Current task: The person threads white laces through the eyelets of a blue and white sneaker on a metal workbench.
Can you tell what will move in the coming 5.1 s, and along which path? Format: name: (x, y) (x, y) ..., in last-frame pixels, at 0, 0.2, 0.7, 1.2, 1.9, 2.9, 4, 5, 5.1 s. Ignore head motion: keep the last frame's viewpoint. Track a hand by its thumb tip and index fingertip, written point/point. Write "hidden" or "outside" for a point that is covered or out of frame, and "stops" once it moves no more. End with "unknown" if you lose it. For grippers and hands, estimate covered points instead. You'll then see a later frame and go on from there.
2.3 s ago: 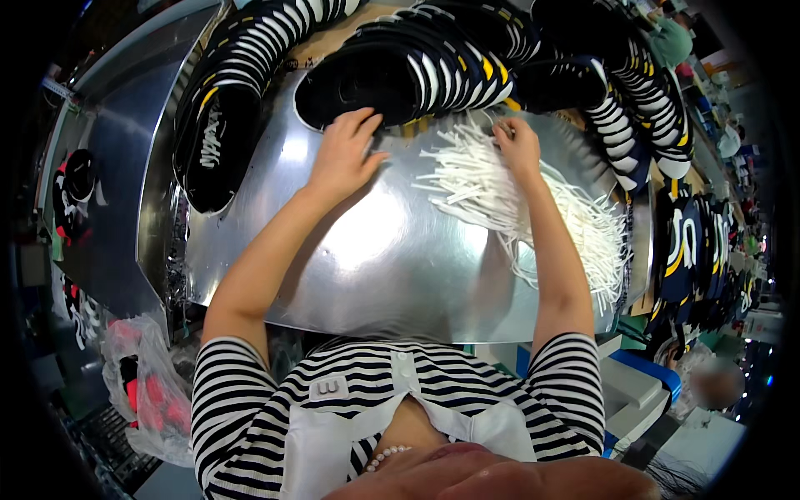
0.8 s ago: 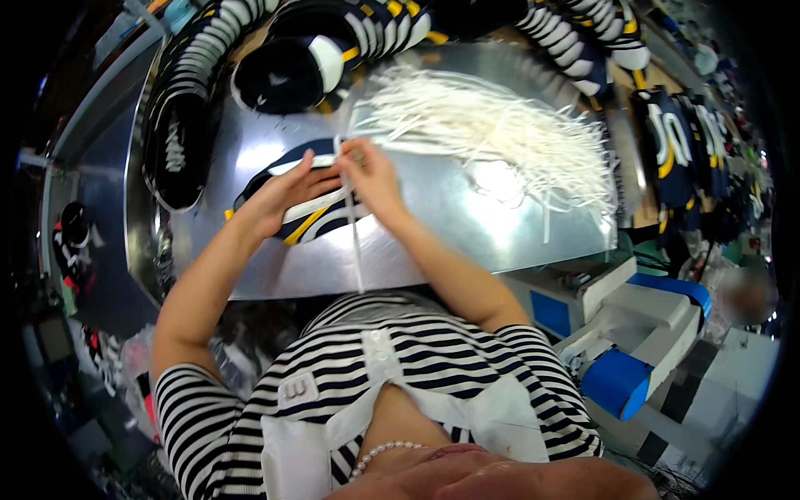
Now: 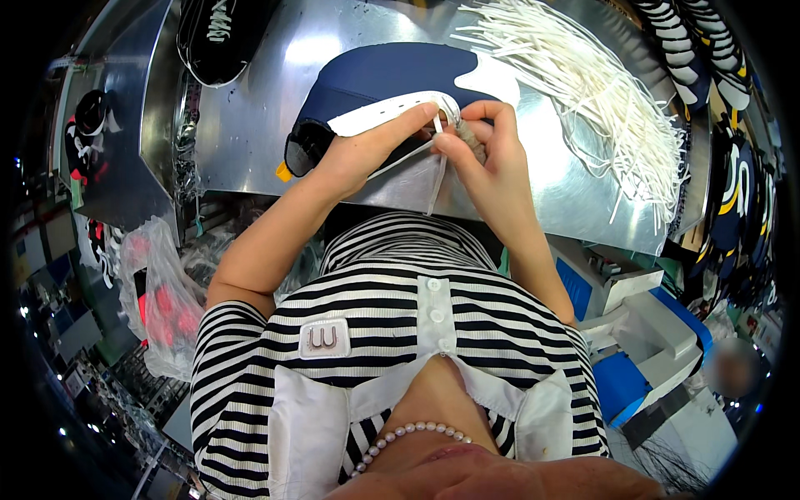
blue and white sneaker upper: (394, 100) (393, 104) (381, 142) (395, 107) (216, 53) (416, 119) (412, 90) (462, 111) (458, 110)
white shoelace: (438, 156) (433, 154) (432, 175) (421, 155) (455, 164) (451, 108) (439, 189) (280, 83) (281, 83)
lacing hook tool: (465, 131) (460, 132) (431, 129) (514, 106) (463, 247) (474, 140) (531, 113) (570, 134) (568, 134)
left hand: (427, 110)/(434, 111) (427, 118)/(436, 120) (420, 147)/(434, 126) (407, 86)/(407, 104) (393, 20)/outside (445, 108)/(422, 107) (428, 126)/(421, 119) (168, 79)/(163, 80) (172, 80)/(168, 80)
right hand: (441, 132)/(464, 119) (457, 136)/(463, 133) (434, 128)/(450, 118) (473, 109)/(485, 89) (451, 255)/(453, 249) (467, 139)/(471, 141) (487, 113)/(513, 91) (543, 116)/(551, 108) (540, 119)/(547, 111)

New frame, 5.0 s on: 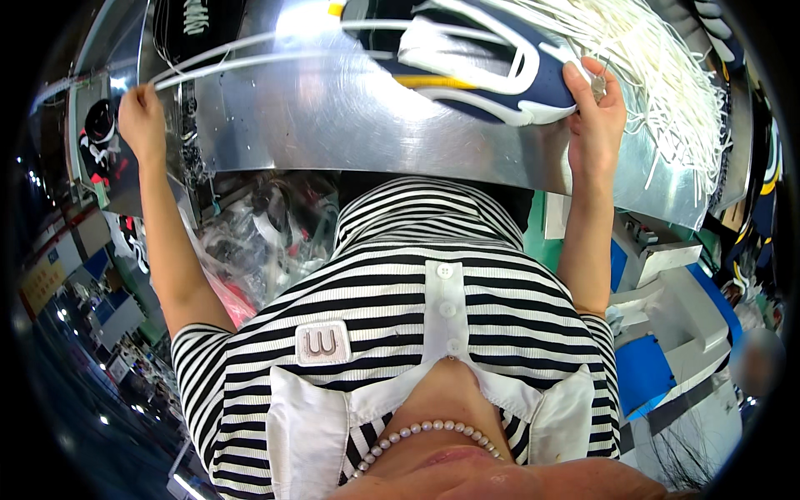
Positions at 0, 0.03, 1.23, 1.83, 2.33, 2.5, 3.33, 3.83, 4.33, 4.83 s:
blue and white sneaker upper: (469, 60) (464, 58) (425, 59) (421, 56) (436, 63) (434, 59) (442, 75) (432, 67) (435, 60) (426, 69)
white shoelace: (275, 52) (274, 53) (470, 118) (463, 113) (500, 120) (497, 119) (476, 89) (465, 75) (469, 75) (462, 72)
lacing hook tool: (598, 85) (595, 84) (496, 71) hidden hidden hidden (496, 100) (475, 108) (475, 111) (468, 108)
left hand: (158, 74)/(155, 75) (161, 74)/(158, 75) (456, 64)/(449, 73) (452, 69)/(451, 85) (460, 72)/(454, 67) (461, 78)/(455, 66) (444, 112)/(434, 102) (451, 103)/(429, 72) (451, 110)/(436, 77) (438, 114)/(441, 102)
right hand: (564, 62)/(574, 55) (560, 66)/(570, 58) (471, 78)/(483, 53) (465, 61)/(477, 42) (492, 36)/(497, 25) (486, 36)/(491, 24) (490, 110)/(490, 90) (469, 117)/(468, 100) (472, 118)/(474, 108) (456, 121)/(472, 101)

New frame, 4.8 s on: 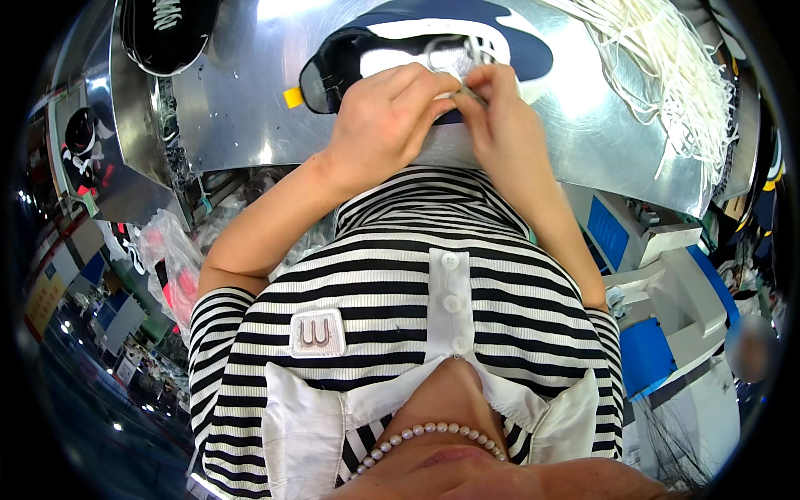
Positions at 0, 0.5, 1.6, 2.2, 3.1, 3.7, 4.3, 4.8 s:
blue and white sneaker upper: (425, 52) (425, 76) (427, 67) (435, 78) (434, 88) (454, 73) (454, 54) (432, 14)
white shoelace: (465, 55) (454, 107) (465, 132) (487, 102) (476, 112) (499, 92) (491, 64) (490, 31)
lacing hook tool: (472, 94) (470, 90) (485, 99) (534, 45) (482, 80) (541, 70) (525, 98) (519, 79)
left hand: (440, 102)/(445, 90) (423, 135)/(438, 126) (430, 139)/(444, 131) (437, 116)/(413, 44) (454, 81)/(446, 28) (457, 62)/(448, 7) (456, 92)/(455, 64) (456, 67)/(460, 46)
right hand: (460, 108)/(477, 86) (462, 102)/(460, 89) (463, 110)/(459, 97) (496, 42)/(491, 27) (485, 90)/(503, 79) (525, 70)/(536, 60) (487, 116)/(501, 108) (476, 85)/(479, 84)

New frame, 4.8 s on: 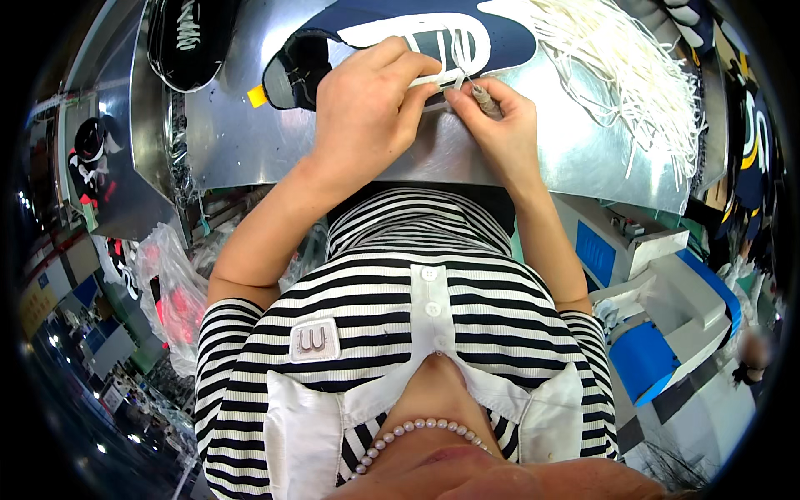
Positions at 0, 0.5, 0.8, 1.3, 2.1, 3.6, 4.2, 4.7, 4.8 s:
blue and white sneaker upper: (406, 45) (416, 64) (412, 67) (419, 67) (415, 75) (409, 79) (398, 94) stops
white shoelace: (458, 60) (448, 64) (444, 62) (447, 62) (442, 78) (481, 64) (430, 96) stops
lacing hook tool: (484, 99) (485, 59) (477, 62) (480, 78) (458, 100) hidden (455, 66) (446, 83) (449, 86)
left hand: (426, 87)/(428, 69) (422, 81)/(419, 68) (437, 95)/(422, 71) (440, 91)/(420, 73) (427, 100)/(421, 90) (422, 114)/(427, 79) (421, 84)/(395, 46) (415, 86)/(394, 47) (415, 86)/(395, 43)
right hand: (448, 106)/(451, 107) (457, 62)/(457, 54) (448, 58)/(457, 48) (469, 87)/(484, 71) (457, 111)/(472, 100) outside (435, 73)/(448, 53) (444, 88)/(450, 83) (447, 93)/(451, 88)

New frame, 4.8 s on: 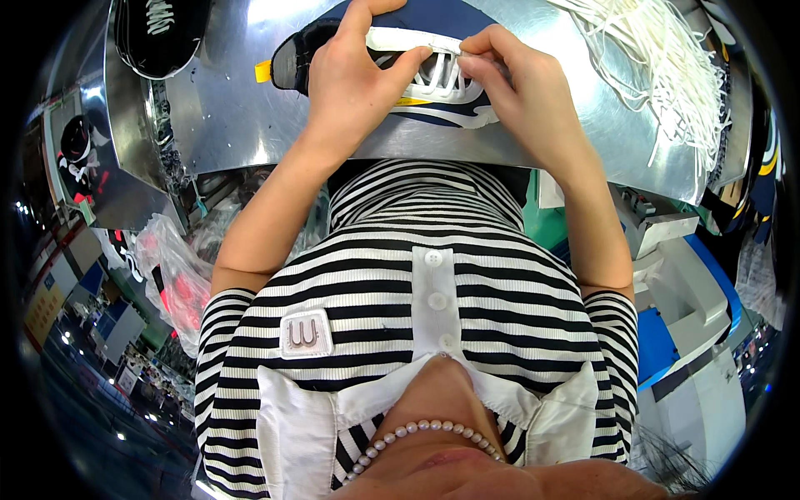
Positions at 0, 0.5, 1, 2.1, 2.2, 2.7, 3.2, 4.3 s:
blue and white sneaker upper: (406, 62) (404, 54) (404, 55) (406, 47) (403, 41) (404, 41) (405, 37) (398, 74)
white shoelace: (440, 70) (423, 60) (424, 62) (433, 51) (428, 46) (438, 37) (437, 39) (447, 69)
lacing hook tool: (468, 54) (477, 47) (485, 41) (461, 88) (458, 88) (457, 68) (435, 78) (524, 20)
left hand: (425, 52)/(402, 2) (405, 45)/(395, 1) (417, 59)/outside (389, 86)/(388, 63) (389, 78)/(386, 54) (412, 79)/(394, 57) (421, 94)/(420, 67) (343, 146)/(312, 115)
right hand: (465, 62)/(470, 56) (448, 43)/(445, 15) (470, 40)/(471, 27) (430, 93)/(437, 88) (421, 87)/(427, 80) (434, 73)/(447, 59) (433, 80)/(447, 81) (513, 29)/(499, 19)

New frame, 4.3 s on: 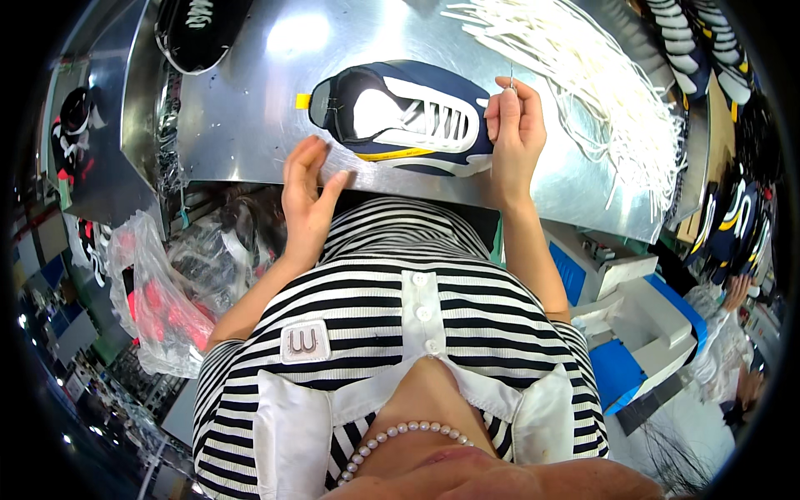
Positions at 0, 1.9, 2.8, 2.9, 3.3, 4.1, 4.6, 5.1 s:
blue and white sneaker upper: (406, 117) (201, 27) stops
white shoelace: (440, 121) (194, 23) stops
blue and white sneaker upper: hidden (380, 90) (403, 63) (403, 62) (383, 72) (371, 87) (376, 89) (317, 20)
white shoelace: hidden (704, 368) (445, 125) (445, 126) (422, 129) (411, 134) (434, 142) (439, 130)
lacing hook tool: (511, 85) hidden (468, 102) (468, 103) (456, 98) (481, 105) (524, 79) (474, 237)
left hand: (343, 175)/(319, 143) (261, 88)/(262, 69) (424, 66)/(435, 78) (423, 68)/(431, 80) (426, 85)/(423, 94) (382, 88)/(399, 95) (389, 119)/(390, 91) outside

